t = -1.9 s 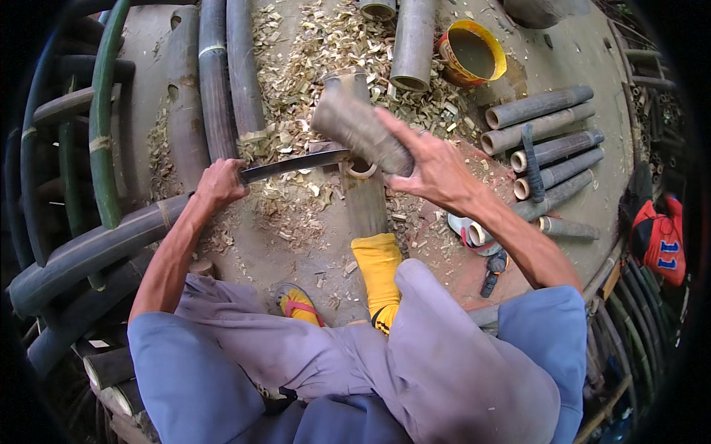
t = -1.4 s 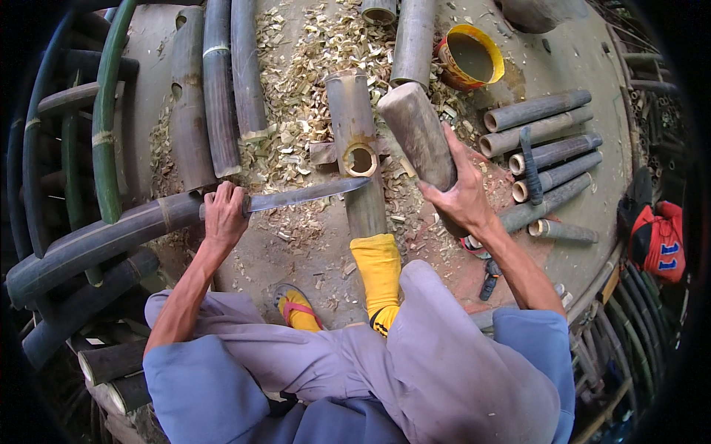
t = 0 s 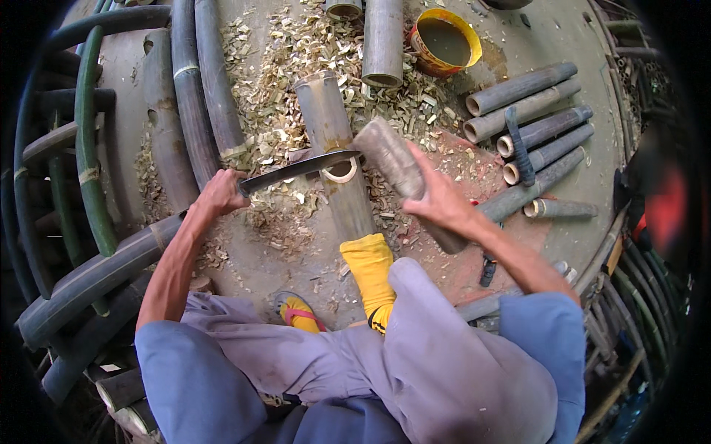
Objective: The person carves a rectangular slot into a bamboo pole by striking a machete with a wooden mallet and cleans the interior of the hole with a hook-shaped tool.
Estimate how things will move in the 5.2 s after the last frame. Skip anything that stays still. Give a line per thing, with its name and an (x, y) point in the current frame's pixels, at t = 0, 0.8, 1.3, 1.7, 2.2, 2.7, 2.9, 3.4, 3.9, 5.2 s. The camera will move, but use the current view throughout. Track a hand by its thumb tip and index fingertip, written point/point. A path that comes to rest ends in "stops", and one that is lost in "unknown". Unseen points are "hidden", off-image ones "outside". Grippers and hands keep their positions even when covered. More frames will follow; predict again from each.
long-bladed machete: (283, 173) (295, 168) (477, 204) (454, 236) (444, 200) hidden hidden hidden hidden hidden
wooden log mallet: (404, 178) (401, 195) (395, 216) stops
left hand: (244, 196)/(245, 177) (294, 217)/(290, 210) (413, 238)/(411, 208) (323, 244)/(322, 228) (314, 376)/(315, 371) (331, 389)/(315, 366) (324, 385)/(318, 358) (329, 386)/(338, 370) (339, 375)/(341, 360) (339, 366)/(341, 352)
right hand: (413, 199)/(423, 140) (390, 231)/(417, 183) (435, 256)/(454, 240) (439, 281)/(453, 265) (434, 378)/(438, 376) (409, 402)/(399, 391) (405, 401)/(393, 393) (398, 407)/(390, 394) (404, 406)/(395, 393) (368, 410)/(368, 399)

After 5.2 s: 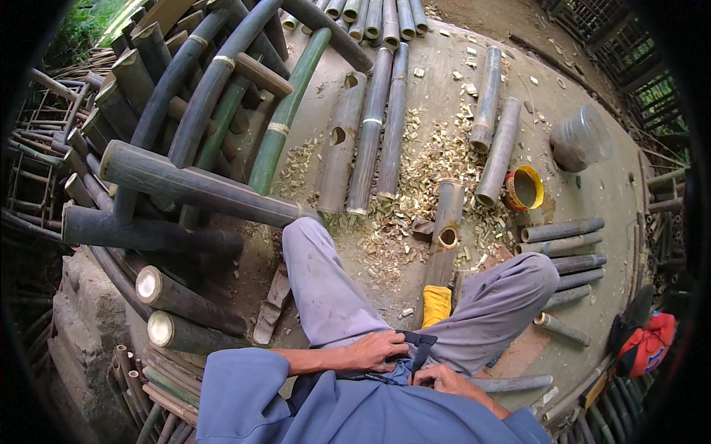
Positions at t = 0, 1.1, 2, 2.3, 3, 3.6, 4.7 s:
left hand: (392, 366)/(402, 353) (380, 349)/(385, 345) (333, 390)/(344, 382) (321, 391)/(339, 387) (321, 392)/(325, 391) (324, 392)/(329, 396) (319, 387)/(323, 390)
right hand: (416, 394)/(417, 387) (412, 394)/(399, 383) (416, 392)/(393, 375) (415, 391)/(390, 372) (432, 410)/(429, 399) (442, 415)/(433, 406) (492, 401)/(495, 392)

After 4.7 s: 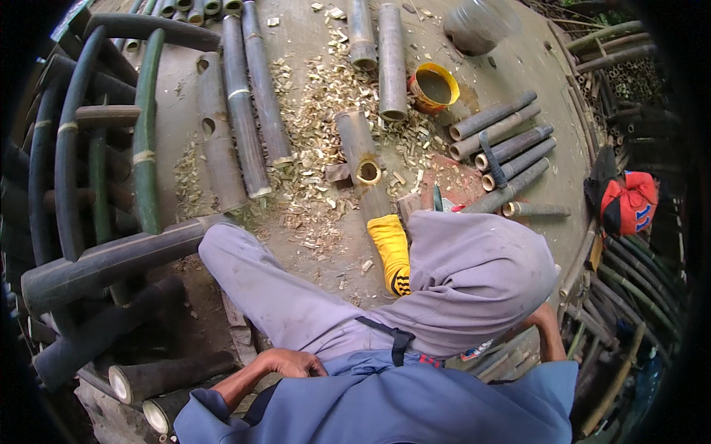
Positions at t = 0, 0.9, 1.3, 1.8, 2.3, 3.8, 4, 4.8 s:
hook-shaped knife with black wrapped handle: (492, 161) (492, 150) (479, 107) (461, 96) (407, 158) (391, 135) (387, 133) (379, 129)
left hand: (317, 391)/(325, 389) (362, 212)/(350, 212) (357, 200)/(347, 206) (363, 204)/(355, 201) (397, 185)/(409, 188) (387, 172)/(400, 167) (391, 187)/(403, 190) (364, 166)/(373, 157)
right hand: (500, 322)/(497, 310) (494, 185)/(500, 170) (481, 134)/(486, 123) (466, 117)/(469, 97) (430, 209)/(405, 186) (410, 169)/(404, 168) (411, 196)/(399, 189) (379, 162)/(375, 159)

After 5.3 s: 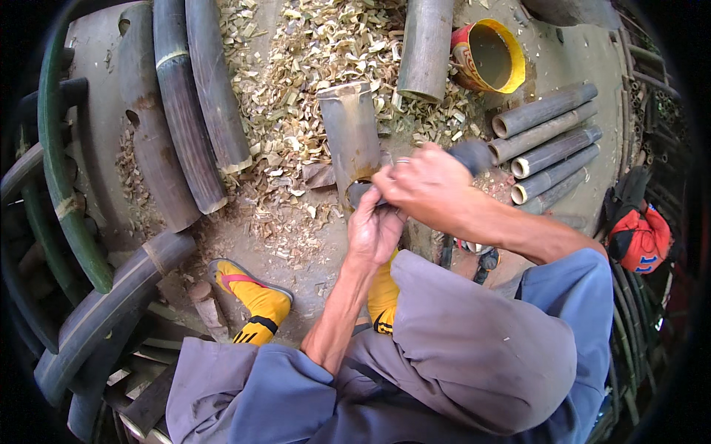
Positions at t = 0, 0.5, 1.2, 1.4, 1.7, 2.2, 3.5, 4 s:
hook-shaped knife with black wrapped handle: (413, 178) (383, 171) (307, 221) (305, 185) (294, 208) (305, 238) (325, 246) (328, 174)
left hand: (376, 183)/(394, 170) (404, 234)/(390, 212) (283, 253)/(275, 234) (265, 185)/(271, 169) (252, 206)/(263, 192) (276, 248)/(277, 234) (321, 271)/(310, 259) (278, 166)/(278, 161)
right hand: (404, 192)/(395, 180) (415, 224)/(408, 173) (303, 238)/(283, 226) (305, 200)/(297, 169) (295, 225)/(285, 192) (310, 250)/(289, 231) (322, 250)/(315, 250) (322, 193)/(315, 155)

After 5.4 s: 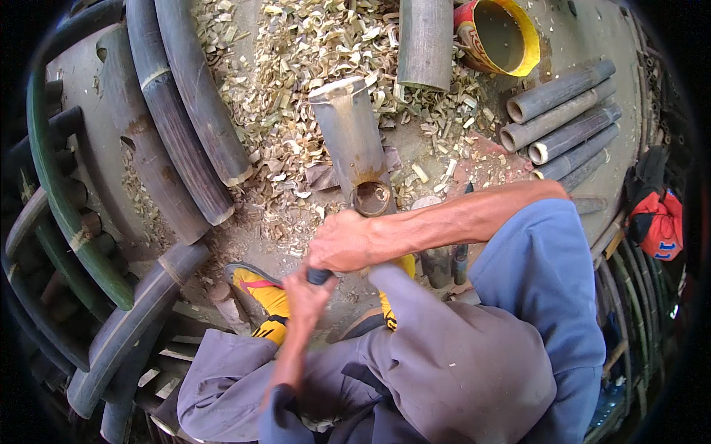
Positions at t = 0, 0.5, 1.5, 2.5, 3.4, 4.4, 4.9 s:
hook-shaped knife with black wrapped handle: (338, 246) (316, 193) (400, 233) (422, 187) (420, 210) (402, 162) (405, 178)
left hand: (332, 277)/(319, 265) (267, 196)/(270, 180) (417, 229)/(411, 236) (402, 175)/(427, 164) (410, 199)/(434, 195) (373, 175)/(393, 157) (418, 248)/(404, 217)
right hand: (332, 259)/(329, 256) (322, 203)/(309, 176) (410, 263)/(411, 226) (448, 173)/(422, 172) (452, 216)/(422, 197) (407, 168)/(401, 158) (423, 237)/(422, 199)

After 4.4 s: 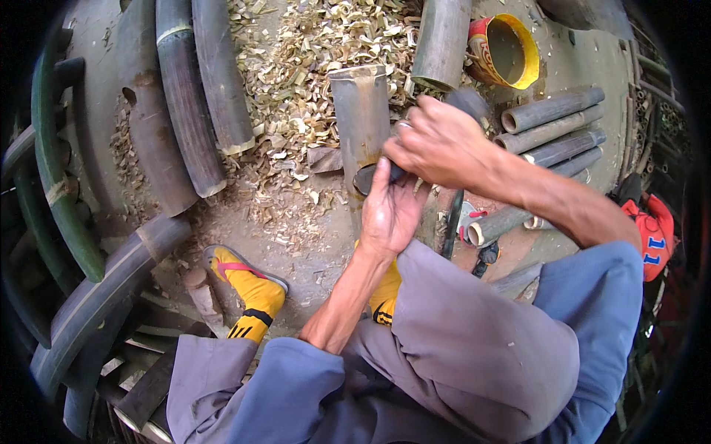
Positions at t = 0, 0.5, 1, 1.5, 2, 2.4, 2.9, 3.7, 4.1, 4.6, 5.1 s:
hook-shaped knife with black wrapped handle: (411, 150) (410, 167) (328, 219) (338, 154) (296, 191) (310, 170) (325, 240) (372, 243) (309, 191) (311, 234) (536, 86)
left hand: (383, 158)/(403, 144) (417, 238)/(403, 207) (319, 248)/(307, 237) (290, 143)/(297, 129) (267, 217)/(263, 198) (266, 177)/(274, 155) (311, 266)/(306, 246) (376, 278)/(360, 265) (267, 203)/(269, 187) (296, 258)/(284, 245) (436, 245)/(423, 211)
right hand: (415, 157)/(410, 147) (433, 218)/(436, 181) (326, 239)/(315, 231) (330, 179)/(334, 127) (308, 211)/(282, 192) (319, 186)/(305, 152) (320, 246)/(300, 232) (375, 259)/(374, 253) (318, 200)/(293, 171) (355, 236)/(345, 186) (530, 110)/(532, 93)

